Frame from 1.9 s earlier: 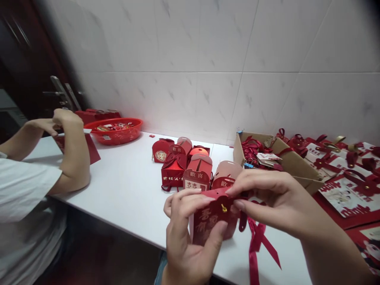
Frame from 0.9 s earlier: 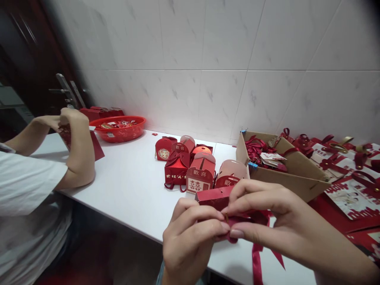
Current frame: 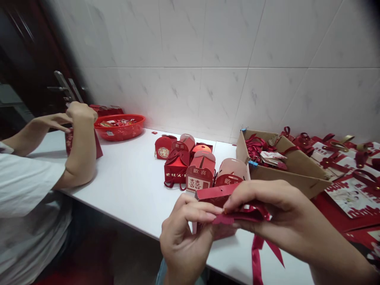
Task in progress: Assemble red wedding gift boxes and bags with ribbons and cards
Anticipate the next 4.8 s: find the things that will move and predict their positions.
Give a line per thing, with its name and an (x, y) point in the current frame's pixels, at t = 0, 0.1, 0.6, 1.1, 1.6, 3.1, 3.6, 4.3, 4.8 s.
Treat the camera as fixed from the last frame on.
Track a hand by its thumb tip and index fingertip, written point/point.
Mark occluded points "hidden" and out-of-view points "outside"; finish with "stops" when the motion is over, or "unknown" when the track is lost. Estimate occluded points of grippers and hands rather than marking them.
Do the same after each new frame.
red gift box with gold lettering: (216, 209) (216, 209) (222, 210) (224, 214) (224, 216) (232, 221) (229, 218) (229, 219) (222, 218)
red strap handle with flower end: (240, 215) (241, 215) (293, 201) (267, 214) (238, 195) (240, 194) (241, 204) (247, 213) (243, 223)
left hand: (215, 216)/(213, 224) (219, 218)/(217, 224) (224, 214)/(216, 200) (213, 200)/(221, 202) (217, 197)/(215, 184) (228, 210)/(220, 208) (228, 215)/(222, 214) (227, 218)/(223, 217) (227, 218)/(223, 219)
right hand: (231, 225)/(226, 216) (232, 226)/(229, 221) (280, 207)/(284, 203) (271, 244)/(268, 238) (233, 200)/(234, 203) (247, 179)/(234, 186) (239, 205)/(234, 205) (248, 210)/(241, 213) (241, 222)/(235, 213)

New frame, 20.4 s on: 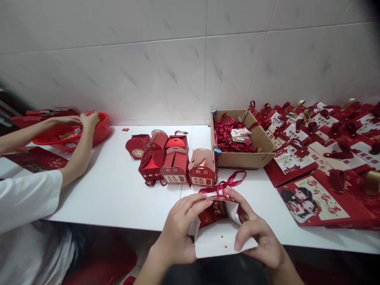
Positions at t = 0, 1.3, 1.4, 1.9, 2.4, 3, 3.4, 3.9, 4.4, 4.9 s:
red gift box with gold lettering: (218, 227) (223, 210) (228, 210) (237, 201) (253, 190) (222, 177) (223, 179) stops
left hand: (209, 237)/(214, 205) (208, 212)/(198, 198) (212, 208)/(204, 197) (222, 188)/(227, 187) (249, 175)/(247, 175) (219, 164)/(216, 165) (218, 167)/(217, 169) (218, 169)/(217, 170) stops
right hand: (238, 254)/(235, 253) (241, 210)/(253, 190) (247, 208)/(259, 193) (249, 193)/(251, 194) (266, 179)/(268, 182) (234, 167)/(236, 170) (252, 141)/(248, 147) (232, 136)/(234, 134) unknown

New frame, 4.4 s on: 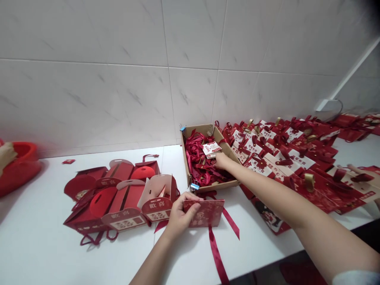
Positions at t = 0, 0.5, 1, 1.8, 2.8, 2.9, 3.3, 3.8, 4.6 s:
red strap handle with flower end: hidden hidden hidden (197, 222) (185, 213) (185, 213) (187, 214) (200, 231) (210, 255)
left hand: (199, 202)/(197, 204) (199, 203)/(198, 204) (198, 202)/(197, 202) (199, 203)/(199, 204) (203, 213)/(202, 210) (203, 212)/(202, 211) (203, 210)/(203, 211) (203, 213)/(208, 205) (200, 243)/(208, 246)

